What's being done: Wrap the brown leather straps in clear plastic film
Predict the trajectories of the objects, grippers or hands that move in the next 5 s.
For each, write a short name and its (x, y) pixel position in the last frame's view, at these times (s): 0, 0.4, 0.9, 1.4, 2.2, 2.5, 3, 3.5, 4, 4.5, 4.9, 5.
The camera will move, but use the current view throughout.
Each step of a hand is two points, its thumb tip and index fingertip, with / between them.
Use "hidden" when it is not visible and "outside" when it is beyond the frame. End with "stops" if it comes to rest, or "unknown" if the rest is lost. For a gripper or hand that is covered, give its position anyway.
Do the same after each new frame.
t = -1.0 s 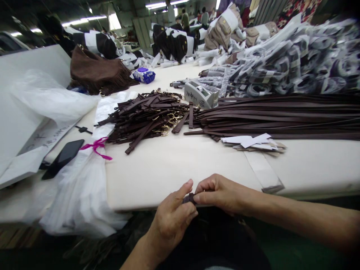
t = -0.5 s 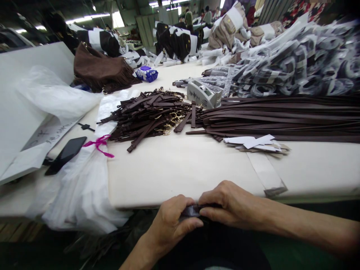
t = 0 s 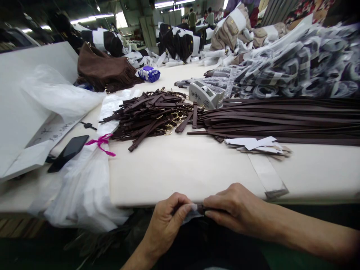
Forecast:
brown leather strap: (201, 209) (201, 210) (203, 213) (199, 224) hidden hidden (186, 208) (180, 215) (181, 211) (189, 215) (188, 212) (190, 211)
clear plastic sleeve: (191, 214) (195, 212) (186, 239) (191, 229) hidden hidden (146, 217) (168, 220) (166, 218) (167, 217) (175, 216) (181, 215)
left hand: (190, 206)/(192, 209) (194, 210)/(195, 212) (194, 218)/(197, 217) (193, 217)/(195, 222) (200, 219)/(197, 217) (206, 239)/(204, 219) (192, 215)/(184, 211) (164, 220)/(172, 215) (184, 228)/(180, 206) (183, 221)/(183, 211) (186, 220)/(182, 199) (194, 221)/(188, 197)
right hand: (210, 214)/(212, 219) (214, 214)/(208, 212) (215, 214)/(205, 209) (210, 223)/(207, 224) (205, 217)/(199, 216) (196, 219)/(195, 218) (192, 214)/(194, 213) (189, 218)/(193, 216) (182, 220)/(184, 212) (193, 224)/(203, 216) (198, 211)/(200, 211) (195, 211)/(197, 213)

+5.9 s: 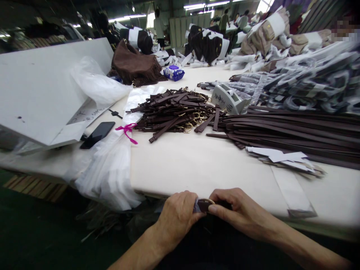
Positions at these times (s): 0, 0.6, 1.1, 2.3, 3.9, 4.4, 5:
brown leather strap: (203, 205) (200, 205) (202, 216) (183, 186) hidden hidden (81, 228)
clear plastic sleeve: (196, 205) (194, 206) (197, 216) (152, 208) hidden hidden (96, 236)
left hand: (207, 214)/(197, 207) (202, 213)/(202, 215) (206, 221)/(197, 227) (176, 207)/(168, 204) unknown
right hand: (211, 208)/(214, 216) (216, 217)/(209, 220) (208, 221)/(210, 229) (203, 187)/(207, 175) unknown

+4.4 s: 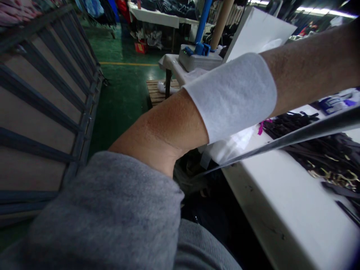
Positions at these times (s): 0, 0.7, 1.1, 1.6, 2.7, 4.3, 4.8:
brown leather strap: hidden (341, 160) outside outside outside hidden (345, 158)
clear plastic sleeve: hidden (359, 176) outside outside outside hidden (345, 158)

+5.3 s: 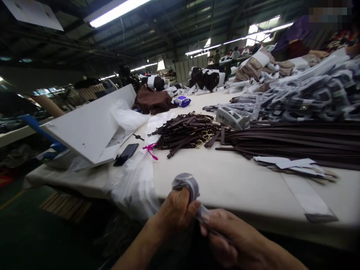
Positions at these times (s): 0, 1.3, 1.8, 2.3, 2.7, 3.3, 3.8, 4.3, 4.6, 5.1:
brown leather strap: (188, 191) (211, 179) (210, 176) (208, 172) (202, 165) (207, 173) (211, 179) (207, 177) (207, 180) (205, 180)
clear plastic sleeve: (188, 191) (211, 179) (210, 176) (208, 172) (202, 165) (207, 173) (211, 179) (207, 177) (207, 180) (205, 180)
white paper strip: hidden (292, 155) (291, 154) (287, 153) (228, 171) (233, 190) (227, 192) (221, 194) (218, 189) (211, 182)
left hand: (198, 206)/(198, 194) (217, 192)/(218, 186) unknown
right hand: (203, 212)/(204, 233) (223, 190)/(223, 191) (295, 165)/(293, 153) (289, 171)/(284, 162) (229, 174)/(221, 175) (207, 176)/(209, 184) (215, 187)/(216, 191) (226, 194)/(216, 192) (223, 190)/(215, 191) (214, 185)/(212, 183)

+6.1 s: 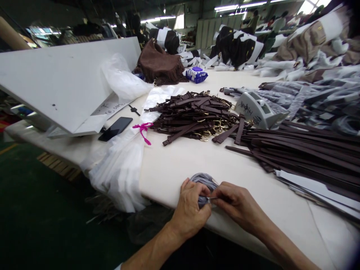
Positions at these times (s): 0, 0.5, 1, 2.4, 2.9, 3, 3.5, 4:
white paper strip: (210, 199) (207, 200) (211, 204) hidden hidden hidden (210, 191) (210, 194)
piece of clear tape: hidden hidden hidden hidden (286, 109) (280, 120) (255, 149) (214, 197)
left hand: (207, 206)/(210, 200) (205, 203)/(210, 201) (206, 211)/(212, 211) unknown
right hand: (215, 200)/(213, 204) (215, 201)/(213, 205) (218, 209)/(213, 214) (287, 95)/(287, 96) (295, 104)/(292, 106) (292, 110)/(290, 111) (269, 139)/(270, 147) (213, 194)/(220, 204)

